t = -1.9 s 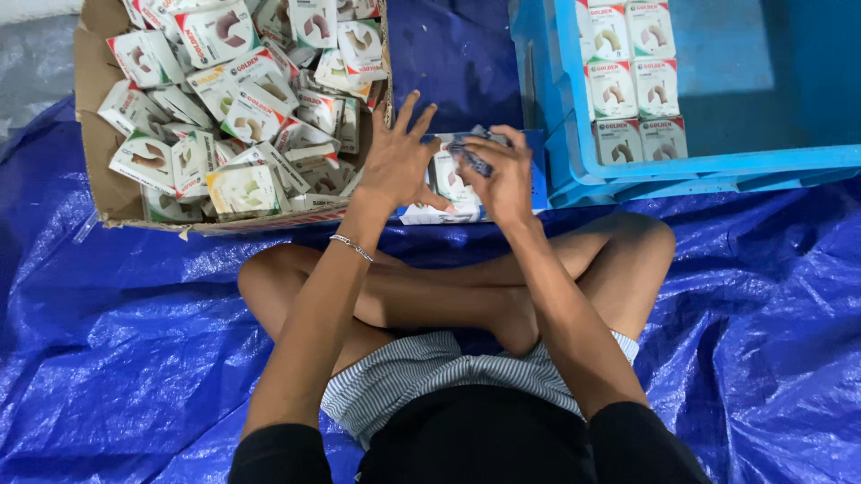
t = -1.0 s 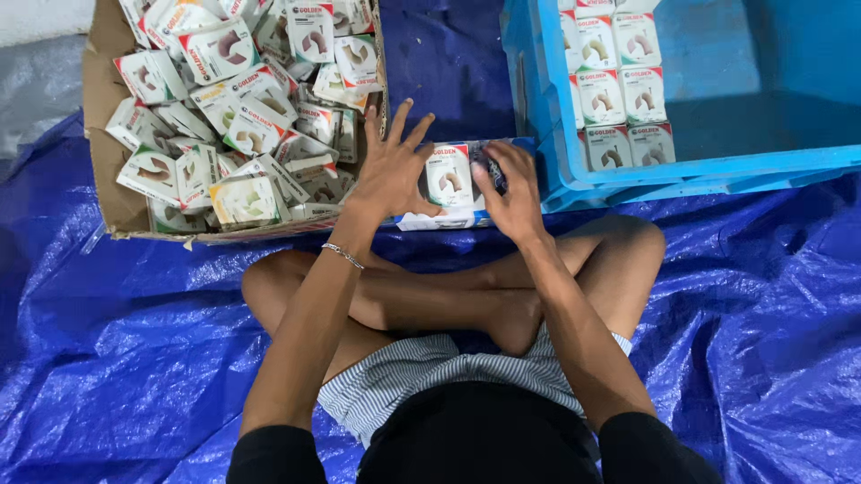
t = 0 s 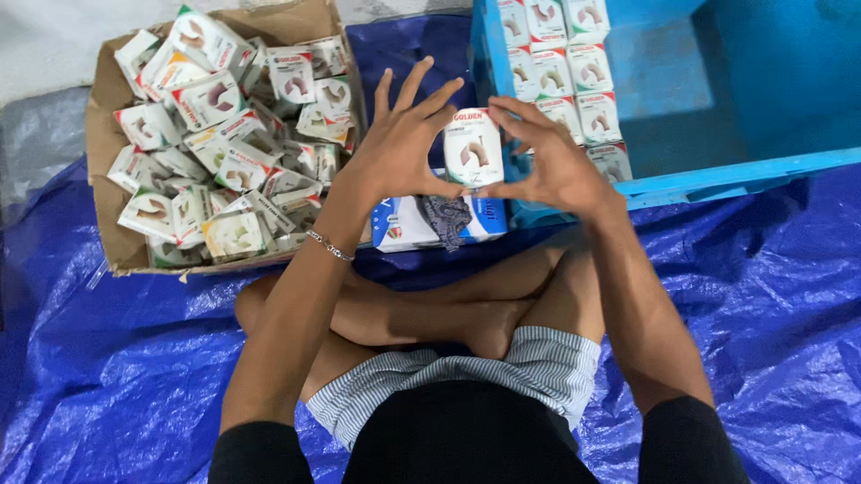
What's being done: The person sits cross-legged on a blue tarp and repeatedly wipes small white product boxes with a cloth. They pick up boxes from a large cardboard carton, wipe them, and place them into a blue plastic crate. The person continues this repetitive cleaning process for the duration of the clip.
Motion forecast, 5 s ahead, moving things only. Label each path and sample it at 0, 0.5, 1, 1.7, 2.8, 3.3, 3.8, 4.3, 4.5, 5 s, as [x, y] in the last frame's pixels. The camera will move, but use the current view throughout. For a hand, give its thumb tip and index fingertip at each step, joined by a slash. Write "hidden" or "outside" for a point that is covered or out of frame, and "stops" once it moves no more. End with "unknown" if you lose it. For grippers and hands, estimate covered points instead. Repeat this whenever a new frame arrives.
small white Golden product box: [472, 148] [558, 97] [560, 75] [556, 78] [558, 70] stops
small white Golden product box: hidden hidden hidden hidden hidden hidden hidden [328, 206] [330, 194] [314, 136]
left hand: [464, 197]/[452, 114] [541, 137]/[542, 52] [537, 106]/[540, 80] [534, 105]/[548, 79] [447, 141]/[437, 123] [329, 208]/[318, 206] [335, 230]/[333, 234] [328, 226]/[321, 219] [333, 217]/[322, 200] [308, 161]/[301, 135]
right hand: [485, 197]/[484, 108] [571, 131]/[568, 69] [573, 102]/[565, 49] [567, 100]/[556, 67] [435, 126]/[439, 130] [332, 205]/[335, 200] [365, 216]/[376, 218] [350, 208]/[348, 213] [334, 193]/[325, 187] [298, 162]/[286, 122]

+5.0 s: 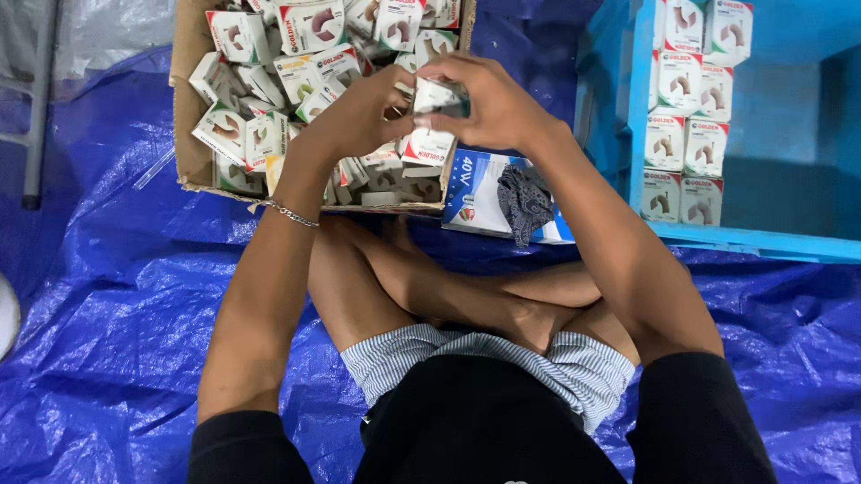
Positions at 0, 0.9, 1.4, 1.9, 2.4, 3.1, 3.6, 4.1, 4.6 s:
dark blue patterned cloth: [523, 202] [523, 202] [540, 191] [506, 221] [497, 208] [516, 225] [499, 212] [508, 201] [519, 186]
small white Golden product box: [436, 97] [482, 193] [501, 199] [503, 187] [500, 185] [505, 191] [504, 189] [499, 200] [504, 202]
left hand: [417, 121]/[417, 91] [464, 220]/[469, 164] [486, 228]/[487, 173] [486, 223]/[484, 170] [485, 226]/[484, 167] [488, 227]/[484, 170] [480, 218]/[485, 169] [487, 228]/[488, 168] [491, 228]/[491, 165]
right hand: [418, 123]/[415, 75] [492, 240]/[500, 153] [531, 189]/[537, 159] [487, 222]/[495, 204] [483, 213]/[493, 192] [495, 229]/[508, 216] [483, 216]/[496, 201] [490, 197]/[501, 182] [507, 179]/[514, 170]

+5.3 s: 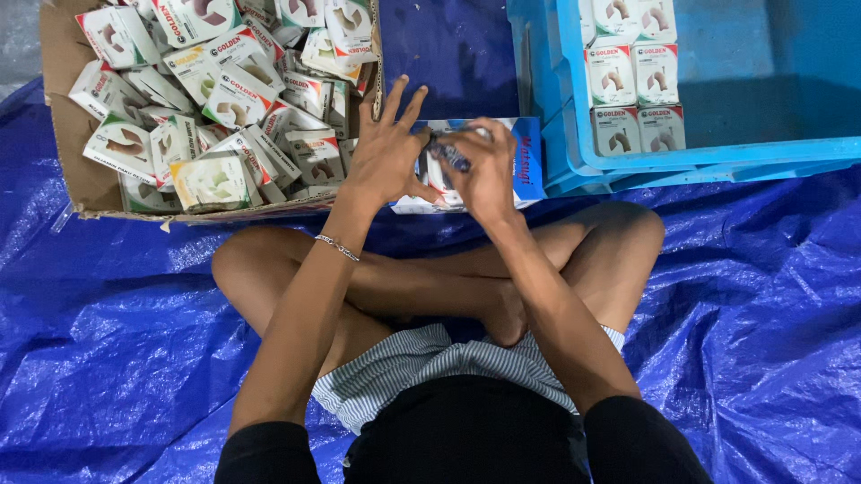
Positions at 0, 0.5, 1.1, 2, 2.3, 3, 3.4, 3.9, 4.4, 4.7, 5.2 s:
dark blue patterned cloth: [451, 156] [457, 149] [455, 149] [473, 178] [449, 160] [485, 151] [490, 181] [494, 181] [495, 147] [490, 186] [487, 148]
left hand: [438, 201]/[423, 138] [440, 202]/[424, 137] [440, 200]/[427, 134] [440, 203]/[427, 134] [441, 200]/[430, 132] [448, 203]/[426, 135] [444, 202]/[428, 133] [448, 201]/[428, 127] [459, 191]/[425, 122] [452, 190]/[420, 142] [452, 210]/[431, 126]
right hand: [429, 152]/[438, 137] [440, 143]/[450, 136] [436, 146]/[445, 135] [460, 183]/[467, 165] [432, 163]/[437, 142] [477, 145]/[490, 149] [480, 173]/[501, 190] [482, 173]/[493, 167] [480, 138]/[489, 130] [474, 176]/[493, 184] [471, 139]/[478, 134]

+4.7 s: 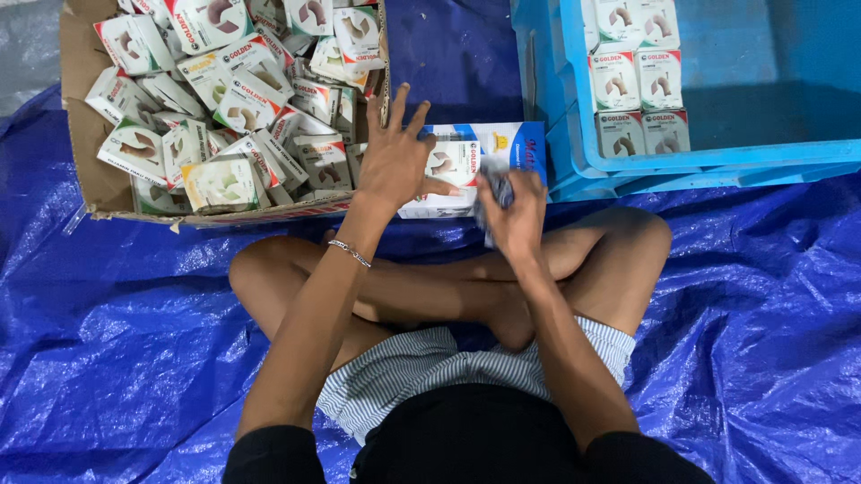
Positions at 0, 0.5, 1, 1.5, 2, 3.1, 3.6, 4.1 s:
dark blue patterned cloth: [495, 191] [492, 152] [492, 208] [494, 141] [480, 186] [502, 168] [504, 168] [468, 154]
left hand: [457, 194]/[426, 148] [457, 214]/[436, 132] [462, 197]/[409, 167] [450, 211]/[425, 139] [443, 204]/[431, 148] [456, 200]/[452, 129] [449, 211]/[442, 135] [442, 212]/[434, 149]
right hand: [479, 180]/[498, 189] [476, 144]/[483, 139] [479, 197]/[487, 186] [484, 128]/[489, 117] [463, 196]/[466, 173] [469, 169]/[489, 146] [486, 170]/[506, 161] [457, 165]/[459, 138]

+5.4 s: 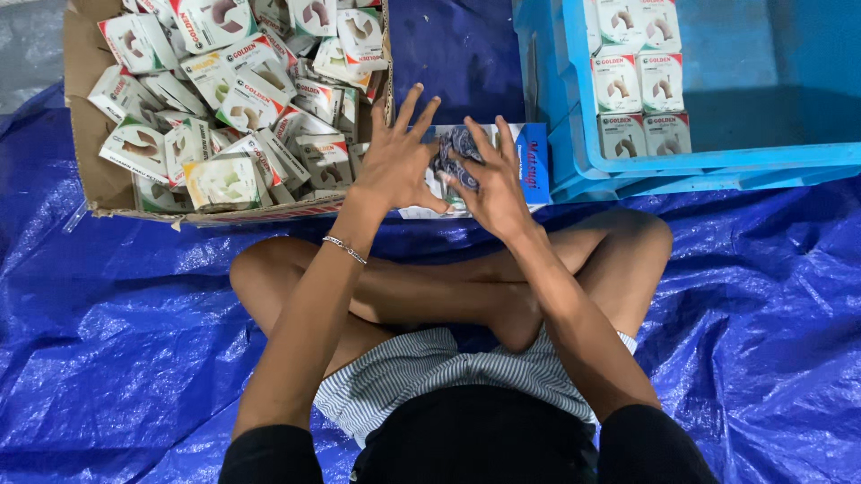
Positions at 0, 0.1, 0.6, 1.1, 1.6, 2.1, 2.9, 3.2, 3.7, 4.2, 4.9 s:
dark blue patterned cloth: [460, 156] [458, 168] [458, 163] [464, 153] [472, 149] [490, 160] [484, 158] [476, 168] stops
small white Golden product box: [449, 180] [448, 180] [447, 183] [454, 182] [459, 178] [461, 172] [450, 174] [446, 167] [524, 113] [662, 20] [671, 27]
left hand: [445, 210]/[435, 148] [447, 214]/[441, 146] [445, 212]/[436, 150] [445, 214]/[443, 144] [447, 212]/[442, 142] [446, 211]/[439, 148] [442, 210]/[432, 141] [437, 212]/[423, 136] [508, 171]/[501, 78] [625, 85]/outside [644, 76]/[644, 2]
right hand: [447, 177]/[449, 151] [451, 198]/[448, 177] [446, 181]/[447, 159] [454, 174]/[455, 150] [466, 166]/[470, 142] [486, 174]/[487, 159] [503, 143]/[498, 128] [481, 137]/[478, 110] [527, 172]/[523, 65] [672, 67]/outside [678, 63]/outside

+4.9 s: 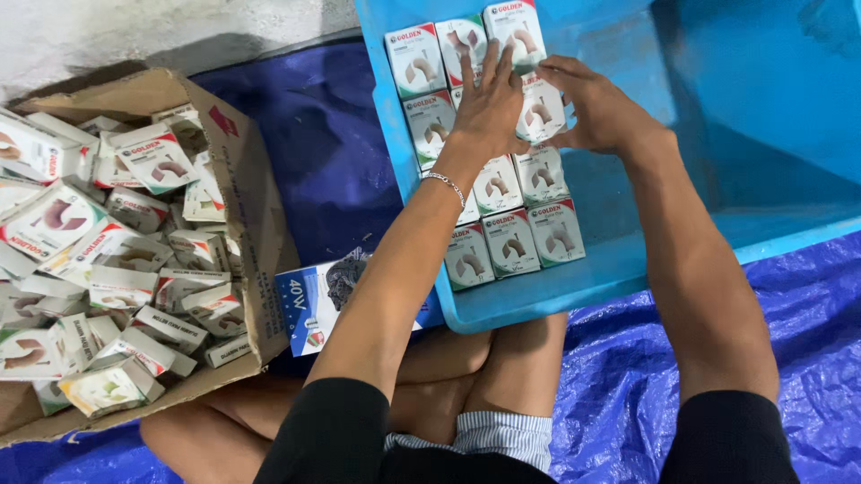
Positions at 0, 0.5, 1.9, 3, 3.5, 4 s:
dark blue patterned cloth: [347, 278] [347, 278] [347, 278] [347, 278] [347, 278] [367, 307]
small white Golden product box: [538, 108] [531, 101] [515, 122] stops
small white Golden product box: hidden hidden [223, 270] [171, 295] [287, 295] [343, 270]
left hand: [526, 150]/[510, 75] [519, 136]/[501, 74] [250, 293]/[236, 268] [219, 326]/[147, 255] [335, 303]/[284, 256] [361, 282]/[330, 262]
right hand: [552, 145]/[538, 69] [536, 139]/[532, 94] [228, 303]/[227, 291] [154, 296]/[159, 280] [270, 314]/[272, 299] [367, 346]/[334, 280]

